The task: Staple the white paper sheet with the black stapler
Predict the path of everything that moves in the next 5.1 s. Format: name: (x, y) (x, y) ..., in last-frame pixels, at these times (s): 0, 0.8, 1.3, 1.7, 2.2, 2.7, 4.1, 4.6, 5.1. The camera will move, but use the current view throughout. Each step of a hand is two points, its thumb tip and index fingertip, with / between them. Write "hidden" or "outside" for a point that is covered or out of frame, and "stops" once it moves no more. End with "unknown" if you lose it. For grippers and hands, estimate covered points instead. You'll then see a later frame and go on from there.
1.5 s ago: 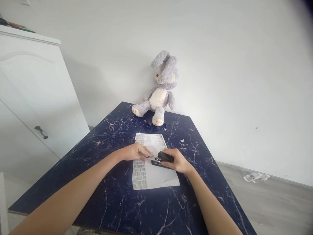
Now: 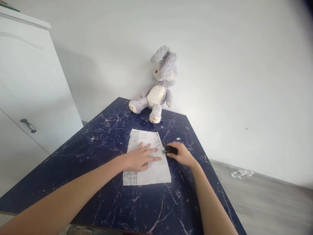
black stapler: (170, 151) (171, 151) (171, 152) (157, 143) (170, 162) (182, 169) (182, 169) (182, 169) (147, 152)
white paper sheet: (146, 159) (146, 159) (146, 159) (141, 162) (166, 178) (179, 181) (107, 160) (143, 167) (142, 168)
left hand: (149, 165)/(162, 160) (148, 165)/(160, 160) (148, 165)/(160, 161) (143, 139)/(147, 139) (135, 131)/(136, 136) (129, 128)/(122, 133) (78, 114)/(83, 126) (117, 121)/(114, 130) (138, 141)/(141, 137)
right hand: (167, 153)/(166, 149) (161, 146)/(160, 145) (173, 156)/(172, 153) (158, 145)/(160, 143) (170, 167)/(171, 162) (178, 149)/(180, 141) (115, 142)/(109, 135) (149, 144)/(145, 140) (153, 156)/(147, 148)

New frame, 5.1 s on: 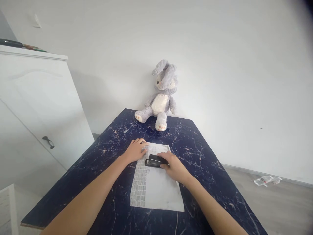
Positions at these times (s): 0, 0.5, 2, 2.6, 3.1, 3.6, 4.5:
left hand: (146, 150)/(149, 146) (144, 138)/(149, 144) (147, 141)/(146, 137) (160, 155)/(160, 151) (129, 139)/(129, 135) (129, 138)/(131, 137) (151, 149)/(151, 147)
right hand: (162, 165)/(156, 158) (168, 161)/(162, 156) (159, 161)/(160, 152) (165, 158)/(162, 155) (187, 149)/(189, 151) (191, 146)/(191, 151) (161, 162)/(158, 153)

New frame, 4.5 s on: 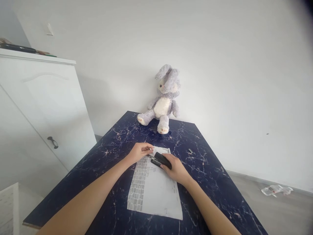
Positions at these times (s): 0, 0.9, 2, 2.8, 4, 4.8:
black stapler: (161, 161) (161, 161) (168, 160) (185, 155) (172, 165) (187, 159)
left hand: (153, 152)/(153, 150) (152, 160)/(153, 154) (153, 161)/(156, 160) (167, 180)/(172, 165) (164, 176)/(170, 167) (164, 175)/(167, 166)
right hand: (163, 165)/(160, 156) (163, 165)/(160, 157) (169, 162)/(167, 156) (184, 156)/(183, 151) (172, 155)/(171, 162) (185, 163)/(189, 164)

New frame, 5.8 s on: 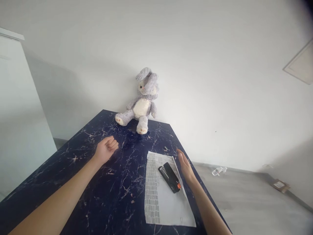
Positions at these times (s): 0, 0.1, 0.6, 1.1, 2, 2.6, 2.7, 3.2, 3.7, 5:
black stapler: (170, 178) (170, 178) (170, 178) (170, 178) (141, 168) (141, 168) (141, 168) (138, 159) (139, 165) (141, 167)
white paper sheet: (166, 189) (166, 189) (133, 185) (108, 186) (137, 181) stops
left hand: (113, 138)/(105, 146) (109, 137)/(101, 145) (79, 132)/(77, 144) (85, 133)/(82, 145) (130, 155)/(131, 153) (126, 144)/(131, 146) (125, 143)/(131, 146) (133, 148)/(136, 151) (131, 146)/(131, 141) (121, 147)/(124, 139)
right hand: (174, 156)/(174, 150) (167, 153)/(168, 147) (131, 148)/(138, 142) (116, 148)/(114, 142) (145, 174)/(143, 170) (151, 169)/(143, 165) (150, 170)/(143, 163) (147, 162)/(137, 157) (142, 169)/(142, 165) (163, 152)/(161, 152)

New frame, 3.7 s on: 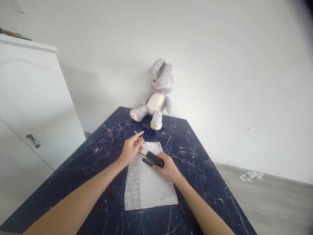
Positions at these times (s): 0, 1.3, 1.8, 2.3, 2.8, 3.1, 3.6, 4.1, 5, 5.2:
small strip of staples: (136, 133) (176, 147) (176, 148) (177, 147) stops
left hand: (144, 141)/(145, 136) (136, 142)/(139, 134) (134, 140)/(137, 133) (132, 136)/(134, 137) (147, 146)/(150, 144) (150, 158)/(153, 156) (149, 159)/(152, 157) (150, 157)/(150, 156) (150, 158)/(152, 158) (150, 157)/(152, 159)
right hand: (155, 164)/(156, 161) (179, 150)/(177, 150) (179, 150)/(177, 149) (174, 147)/(172, 147) (159, 162)/(156, 155) stops

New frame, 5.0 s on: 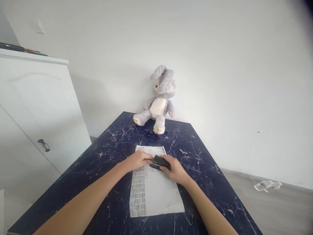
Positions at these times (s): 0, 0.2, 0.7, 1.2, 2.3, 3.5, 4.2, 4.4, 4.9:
black stapler: (160, 163) (160, 163) (161, 164) (161, 167) (179, 162) (172, 167) (171, 166) stops
white paper sheet: (154, 182) (154, 182) (154, 182) (154, 182) (154, 182) (151, 177) (150, 174) stops
left hand: (153, 162)/(155, 163) (153, 162)/(155, 163) (153, 163)/(154, 163) (151, 170)/(155, 161) (157, 173)/(165, 166) (152, 170)/(166, 175) (148, 169)/(167, 177) stops
right hand: (162, 167)/(159, 160) (162, 167)/(159, 160) (162, 167)/(159, 160) (163, 171)/(161, 163) (177, 165)/(175, 160) (170, 159)/(172, 168) (171, 157)/(172, 167) (169, 159)/(170, 167) (167, 161)/(169, 168)

